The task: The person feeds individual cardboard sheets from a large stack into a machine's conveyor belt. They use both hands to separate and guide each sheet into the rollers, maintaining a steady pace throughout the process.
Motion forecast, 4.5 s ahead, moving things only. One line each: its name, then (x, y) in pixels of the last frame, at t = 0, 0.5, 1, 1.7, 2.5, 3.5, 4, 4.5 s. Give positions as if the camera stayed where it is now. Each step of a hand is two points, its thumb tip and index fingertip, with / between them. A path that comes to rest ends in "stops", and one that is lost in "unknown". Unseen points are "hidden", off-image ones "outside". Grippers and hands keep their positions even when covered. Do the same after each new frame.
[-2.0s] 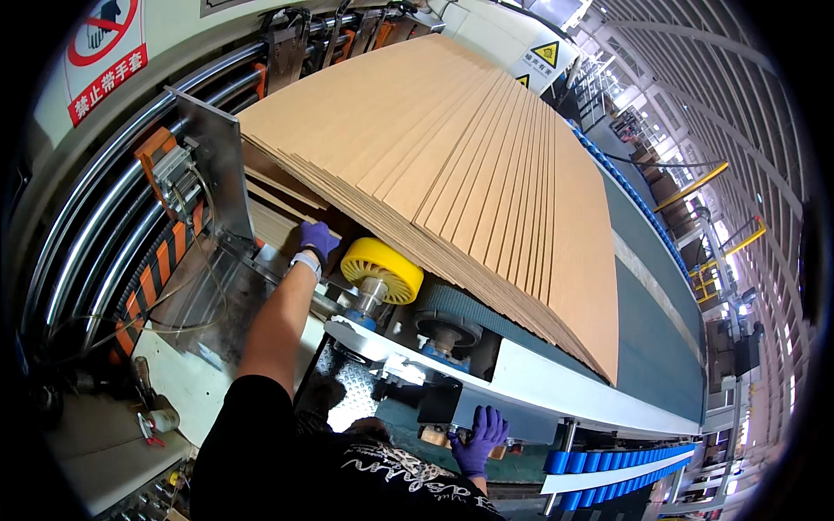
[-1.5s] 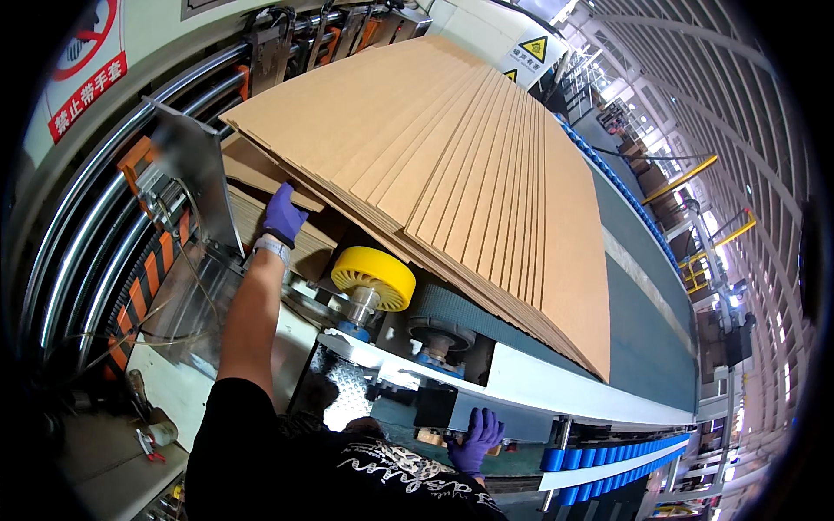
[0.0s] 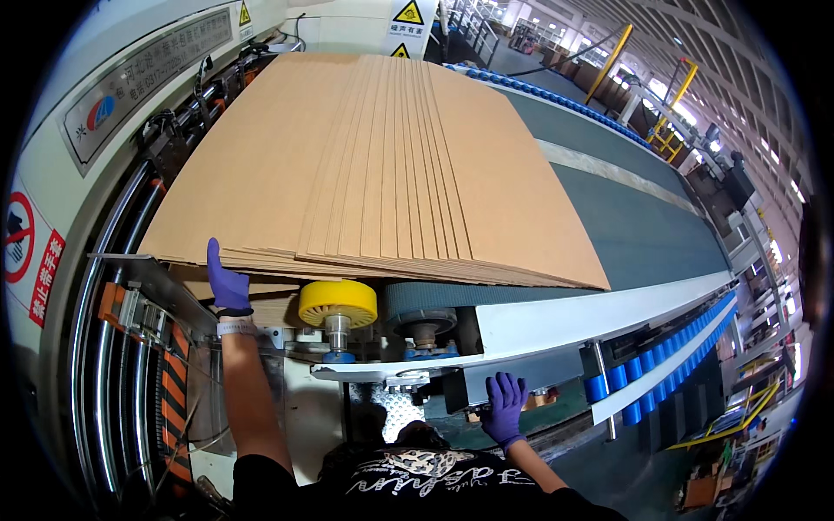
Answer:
stack of brown cardboard sheets: (371, 169) (344, 174) (344, 174) (344, 174) (344, 174) (372, 167) (356, 164) (346, 161)
left hand: (215, 246)/(224, 234) (248, 311)/(253, 307) (348, 352)/(337, 334) (347, 352)/(340, 337) (270, 298)/(263, 282) (272, 241)/(290, 231) (263, 229)/(278, 219) (241, 234)/(250, 225)

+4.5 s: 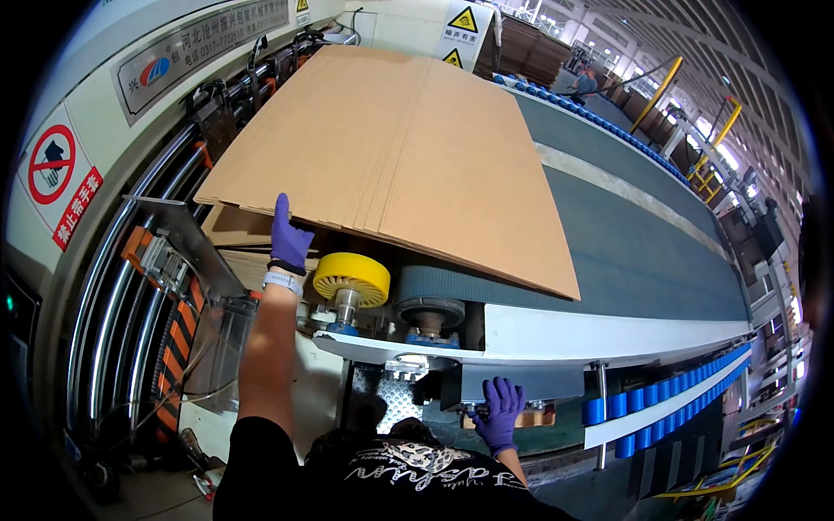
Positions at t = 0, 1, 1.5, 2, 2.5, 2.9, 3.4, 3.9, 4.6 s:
stack of brown cardboard sheets: (388, 150) (359, 160) (359, 160) (359, 160) (359, 160) (359, 160) (361, 150) (331, 160) (258, 171)
left hand: (278, 201)/(289, 195) (330, 280)/(321, 264) (381, 317)/(363, 292) (382, 318)/(374, 305) (381, 319)/(376, 307) (294, 239)/(313, 246) (310, 221)/(298, 209) (244, 246)/(264, 253) (342, 317)/(326, 299)

